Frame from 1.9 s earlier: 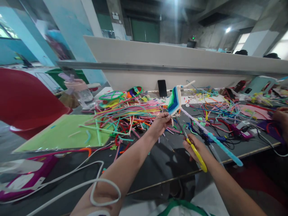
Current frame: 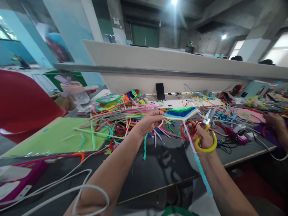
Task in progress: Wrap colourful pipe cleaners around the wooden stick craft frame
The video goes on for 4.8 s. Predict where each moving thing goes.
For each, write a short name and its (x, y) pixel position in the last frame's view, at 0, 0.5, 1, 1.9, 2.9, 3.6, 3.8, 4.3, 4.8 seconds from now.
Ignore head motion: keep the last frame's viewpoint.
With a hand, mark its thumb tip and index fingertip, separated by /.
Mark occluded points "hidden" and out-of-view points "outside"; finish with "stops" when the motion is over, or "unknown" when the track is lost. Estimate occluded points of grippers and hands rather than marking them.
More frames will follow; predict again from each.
blue and green pipe cleaner fan craft: (181, 113) (186, 118) (188, 119) (193, 123) (207, 132) (202, 127) (194, 121) (187, 118) (188, 118)
scissors with yellow and red handles: (205, 128) (214, 133) (211, 133) (207, 134) (201, 141) (205, 134) (206, 132) (206, 129) (212, 129)
left hand: (165, 118)/(165, 118) (165, 114)/(169, 118) (171, 121)/(171, 119) (175, 136)/(178, 129) (208, 147)/(197, 142) (197, 144)/(198, 142) (186, 128)/(183, 128) (172, 118)/(167, 125) (172, 118)/(168, 122)
right hand: (197, 126)/(199, 121) (200, 133)/(206, 125) (199, 133)/(206, 124) (196, 134)/(200, 128) (194, 136)/(191, 139) unknown

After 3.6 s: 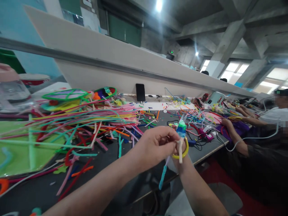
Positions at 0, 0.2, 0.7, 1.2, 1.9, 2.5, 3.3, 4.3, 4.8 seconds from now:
blue and green pipe cleaner fan craft: (181, 129) (174, 124) (167, 121) (168, 120) (167, 123) (164, 124) (141, 105) (149, 106) (154, 109)
scissors with yellow and red handles: (183, 135) (183, 133) (183, 131) (187, 130) (184, 131) (184, 132) hidden (166, 141) (166, 139)
left hand: (177, 145)/(178, 143) (167, 130)/(164, 131) (153, 120)/(147, 128) (153, 120)/(148, 125) (153, 121)/(148, 129) (150, 128)/(145, 131) (141, 110)/(141, 114) (152, 117)/(150, 121) (156, 121)/(154, 123)

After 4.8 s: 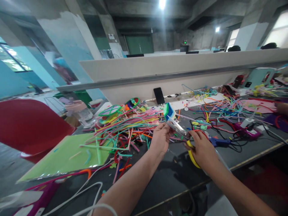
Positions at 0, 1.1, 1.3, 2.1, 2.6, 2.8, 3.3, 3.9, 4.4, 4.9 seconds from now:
blue and green pipe cleaner fan craft: (169, 112) (143, 99) (144, 101) (165, 100) (165, 102) (163, 105) (162, 106) (167, 102) stops
scissors with yellow and red handles: (189, 139) (169, 146) (173, 149) stops
left hand: (172, 123)/(171, 126) (136, 111)/(136, 113) (135, 110)/(134, 114) (166, 117)/(166, 116) (163, 119)/(161, 119) (161, 121)/(160, 121) (162, 123)/(161, 122) (168, 123)/(162, 117) (167, 123)/(163, 118) (166, 123)/(164, 119)
right hand: (187, 143)/(188, 133) (173, 150)/(171, 143) (176, 123)/(174, 121) (171, 117)/(167, 116) (168, 123)/(165, 121) (168, 122)/(164, 121) (169, 119)/(165, 120) (174, 116)/(169, 115) (173, 117)/(170, 115) (172, 118)/(169, 118)

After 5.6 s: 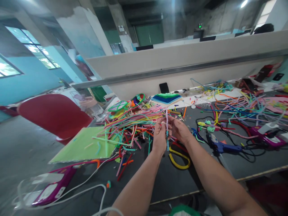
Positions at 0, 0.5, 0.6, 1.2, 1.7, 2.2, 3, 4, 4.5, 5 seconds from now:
blue and green pipe cleaner fan craft: (166, 99) (170, 99) (170, 99) (170, 100) (169, 100) (168, 102) (167, 101) (198, 120) (195, 145) (176, 132)
left hand: (164, 123)/(166, 119) (166, 125)/(169, 121) (166, 125)/(169, 121) (170, 127)/(173, 123) (171, 127)/(171, 122) (173, 128)/(173, 124) (175, 129)/(170, 123) (168, 125)/(173, 121) (177, 146)/(179, 150) (163, 133)/(161, 137)
right hand: (174, 120)/(166, 117) (177, 123)/(167, 118) (177, 123)/(168, 118) (179, 122)/(173, 117) (178, 121)/(173, 115) (178, 122)/(172, 116) (180, 119)/(175, 113) (212, 119)/(209, 117) (208, 139)/(205, 137) (185, 129)/(185, 129)

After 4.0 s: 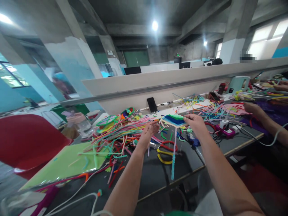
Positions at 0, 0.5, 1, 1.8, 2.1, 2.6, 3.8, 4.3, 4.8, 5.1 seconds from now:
blue and green pipe cleaner fan craft: (174, 121) (173, 138) (161, 132) (151, 130) (151, 134) (150, 134) (151, 133) (151, 134) (149, 140) (151, 142)
left hand: (153, 125)/(158, 124) (160, 138)/(162, 143) (150, 133)/(149, 138) (142, 132)/(142, 135) stops
right hand: (183, 119)/(182, 118) (182, 133)/(181, 133) (167, 129)/(168, 129) (161, 127)/(162, 130) (161, 132)/(163, 135) (163, 132)/(165, 137) (164, 131)/(163, 132) (164, 132)/(165, 134) (161, 134)/(163, 136) (160, 135)/(161, 138)

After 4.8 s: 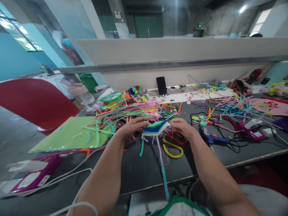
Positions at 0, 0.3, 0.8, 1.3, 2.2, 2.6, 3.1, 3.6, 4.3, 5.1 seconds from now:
blue and green pipe cleaner fan craft: (156, 128) (158, 131) (157, 132) (151, 134) (149, 135) (150, 135) (150, 134) (151, 134) (149, 132) (147, 135)
right hand: (171, 124)/(172, 127) (169, 125)/(170, 128) (170, 123)/(169, 126) (167, 131)/(167, 131) (167, 127)/(166, 130) (165, 126)/(166, 128) (165, 126)/(166, 128) (167, 127)/(166, 128) (165, 123)/(165, 126) (163, 127)/(163, 130)

